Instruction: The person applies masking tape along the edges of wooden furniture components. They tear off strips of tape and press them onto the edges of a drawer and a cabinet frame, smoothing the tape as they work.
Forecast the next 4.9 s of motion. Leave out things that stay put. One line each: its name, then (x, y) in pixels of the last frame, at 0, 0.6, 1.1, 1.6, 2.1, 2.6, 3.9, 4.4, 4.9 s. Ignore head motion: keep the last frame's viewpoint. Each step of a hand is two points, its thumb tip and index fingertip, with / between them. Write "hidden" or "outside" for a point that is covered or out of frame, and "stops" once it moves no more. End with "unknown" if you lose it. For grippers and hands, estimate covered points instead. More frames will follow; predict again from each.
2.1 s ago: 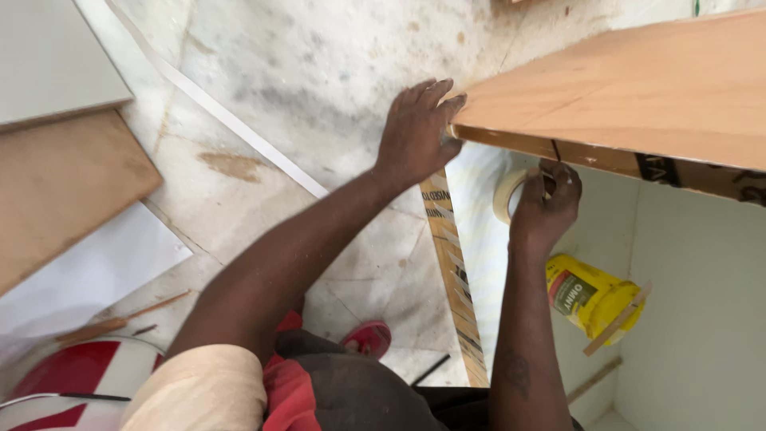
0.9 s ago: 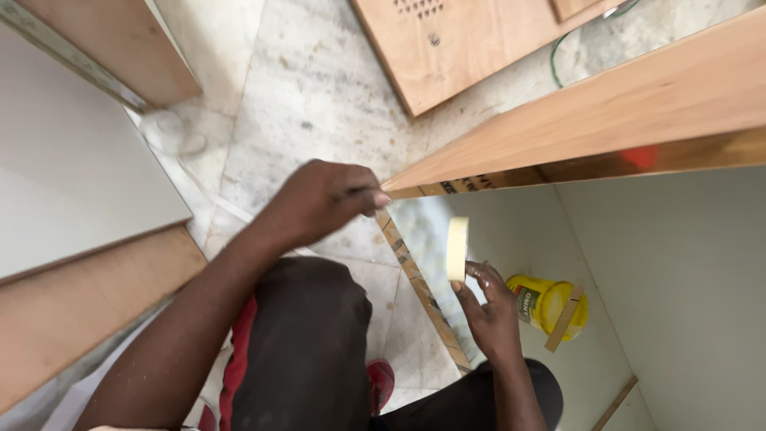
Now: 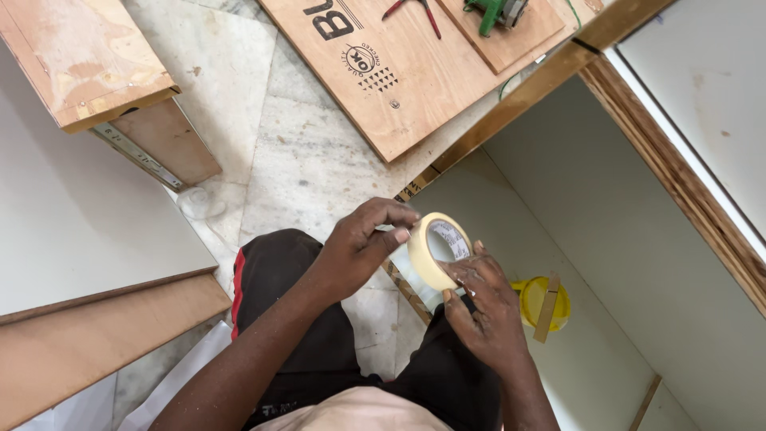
masking tape roll: (440, 250) (455, 259) (456, 262) (489, 247) (504, 229) (508, 199) (515, 183) (531, 155) (528, 133)
left hand: (406, 234)/(413, 217) (424, 263)/(422, 253) (423, 260)/(416, 230) (445, 233)/(435, 227) (427, 171)/(421, 172) (427, 115)/(424, 114) (450, 107)/(447, 106) (468, 118)/(473, 95) (476, 148)/(461, 123)
right hand: (447, 291)/(444, 265) (455, 304)/(453, 283) (459, 307)/(452, 279) (475, 277)/(475, 226) (477, 230)/(480, 209) (487, 193)/(491, 191) (492, 177)/(505, 172) (489, 158)/(497, 144) (493, 138)/(498, 138)

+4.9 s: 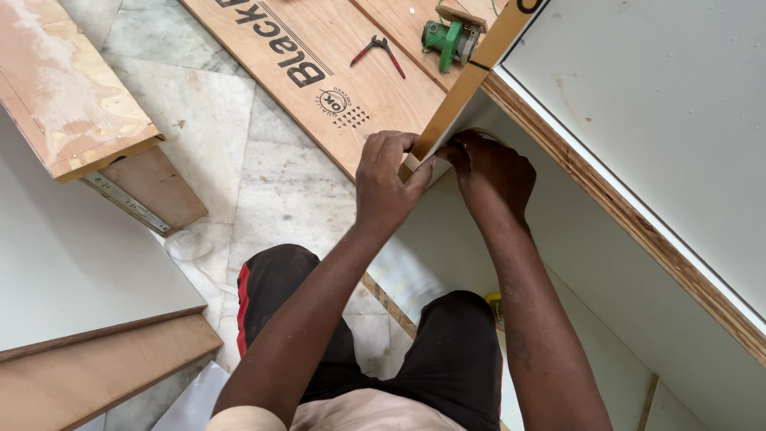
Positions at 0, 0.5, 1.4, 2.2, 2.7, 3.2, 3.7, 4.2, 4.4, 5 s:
masking tape roll: (474, 142) (461, 173) (483, 201) (489, 192) (502, 168) (498, 167) (498, 155) (484, 117) (482, 117) (470, 146)
left hand: (430, 159)/(414, 139) (433, 157)/(412, 137) (441, 160)/(400, 123) (397, 132)/(396, 129) (400, 101)/(403, 103) (396, 105)/(399, 108) (414, 101)/(415, 106) (434, 105)/(431, 91) (431, 107)/(432, 103) (446, 135)/(433, 119)
right hand: (444, 150)/(450, 150) (447, 146)/(443, 151) (474, 190)/(481, 173) (459, 200)/(485, 140) (459, 166)/(467, 152) (457, 166)/(468, 153) (466, 157)/(477, 149) (456, 131)/(476, 119) (456, 128)/(476, 112) (472, 120)/(469, 121)

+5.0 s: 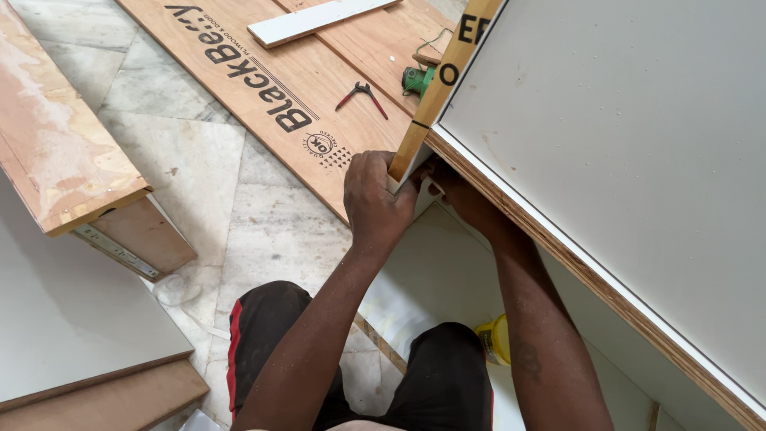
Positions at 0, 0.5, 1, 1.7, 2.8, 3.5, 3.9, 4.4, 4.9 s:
masking tape roll: (434, 188) (464, 210) (420, 216) (468, 205) (461, 182) (449, 182) (444, 182) (460, 228) (434, 231)
left hand: (410, 180)/(396, 167) (425, 167)/(387, 147) (404, 214)/(392, 183) (371, 137)/(370, 137) (415, 126)/(415, 129) (425, 160)/(409, 133) (419, 159)/(404, 140) (418, 169)/(392, 132) (406, 215)/(400, 210)
right hand: (434, 165)/(433, 165) (461, 185)/(462, 179) (394, 239)/(407, 198) (423, 199)/(434, 177) (436, 164)/(448, 153) (446, 159)/(457, 151) (451, 151)/(449, 159) (453, 227)/(460, 206) (411, 247)/(457, 184)

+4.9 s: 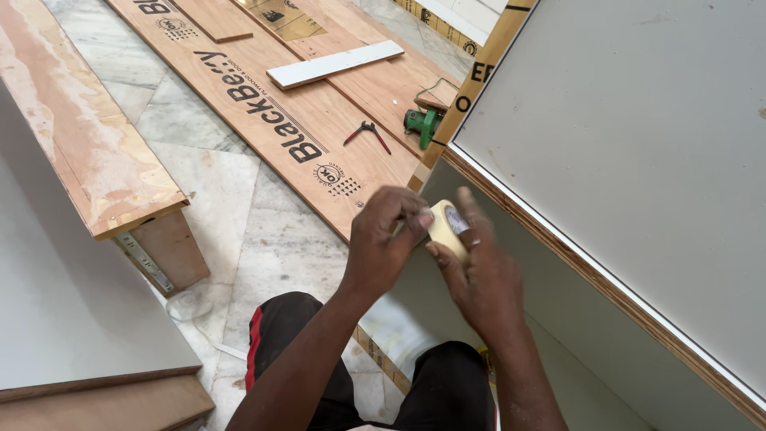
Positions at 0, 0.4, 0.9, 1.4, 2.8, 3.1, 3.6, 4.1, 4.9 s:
masking tape roll: (449, 231) (493, 221) (494, 214) (499, 216) hidden hidden (443, 226) (448, 319) (445, 339)
left hand: (427, 216)/(421, 213) (408, 146)/(410, 146) (409, 137)/(411, 142) (421, 131)/(422, 137) (437, 161)/(430, 140) (441, 161)/(433, 137) (433, 164)/(430, 140) (443, 158)/(426, 122) (414, 210)/(395, 196)
right hand: (429, 245)/(467, 195) (476, 206)/(491, 212) (480, 194)/(491, 200) (496, 207)/(495, 205) (481, 184)/(489, 184) (479, 192)/(485, 189) (479, 189)/(469, 188) (465, 292)/(455, 293) (456, 318)/(452, 313)

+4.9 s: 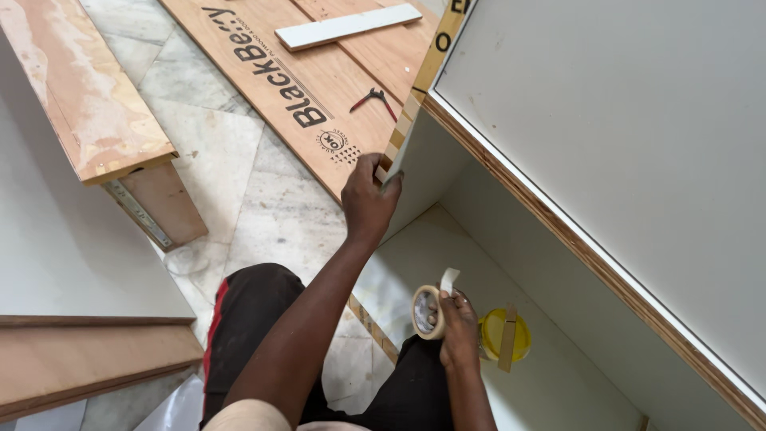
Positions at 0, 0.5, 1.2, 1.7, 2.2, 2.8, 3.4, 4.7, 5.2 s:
masking tape roll: (429, 312) (394, 287) (384, 296) (387, 308) (389, 309) (388, 312) (399, 316) (356, 290) (365, 280)
left hand: (401, 177)/(382, 161) (382, 192)/(365, 173) (342, 265)/(339, 249) (345, 267)/(339, 257) (345, 267)/(340, 257) (356, 261)/(340, 260) (344, 276)/(333, 261) (332, 270)/(334, 270) (332, 259)/(336, 261)
right hand: (442, 293)/(438, 287) (397, 274)/(395, 268) (385, 291)/(387, 282) (389, 300)/(388, 292) (389, 301)/(390, 293) (389, 305)/(392, 296) (399, 309)/(401, 301) (346, 291)/(355, 278) (347, 284)/(353, 273)

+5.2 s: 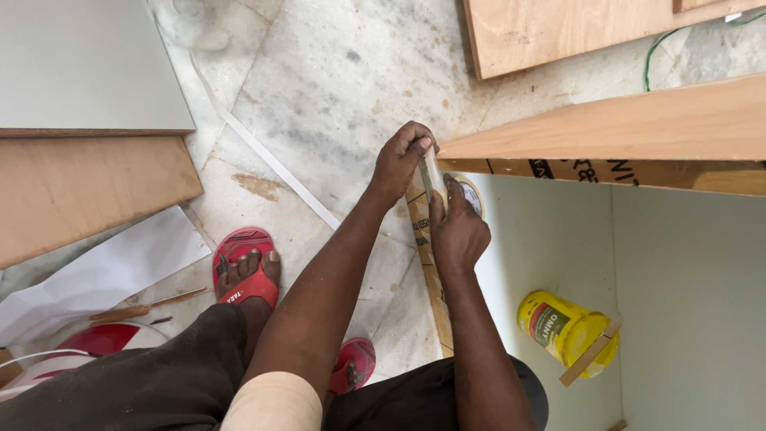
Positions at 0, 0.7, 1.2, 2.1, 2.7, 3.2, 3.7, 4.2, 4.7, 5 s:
masking tape roll: (462, 200) (477, 196) (495, 193) (520, 199) (537, 203) (504, 222) (470, 219) (451, 212) (488, 211) (491, 205)
left hand: (428, 140)/(432, 145) (437, 133)/(438, 140) (467, 141)/(464, 126) (449, 172)/(444, 154) (458, 169)/(445, 153) (467, 170)/(446, 153) (439, 163)/(422, 164) (444, 195)/(435, 196) (445, 137)/(445, 139) (447, 131)/(446, 133)
right hand: (435, 193)/(450, 180) (445, 183)/(458, 174) (456, 176)/(477, 179) (472, 175)/(478, 179) (574, 183)/(576, 179) (534, 206)/(541, 196) (489, 204)/(499, 182) (438, 227)/(467, 186) (454, 206)/(472, 184) (457, 198)/(471, 181)

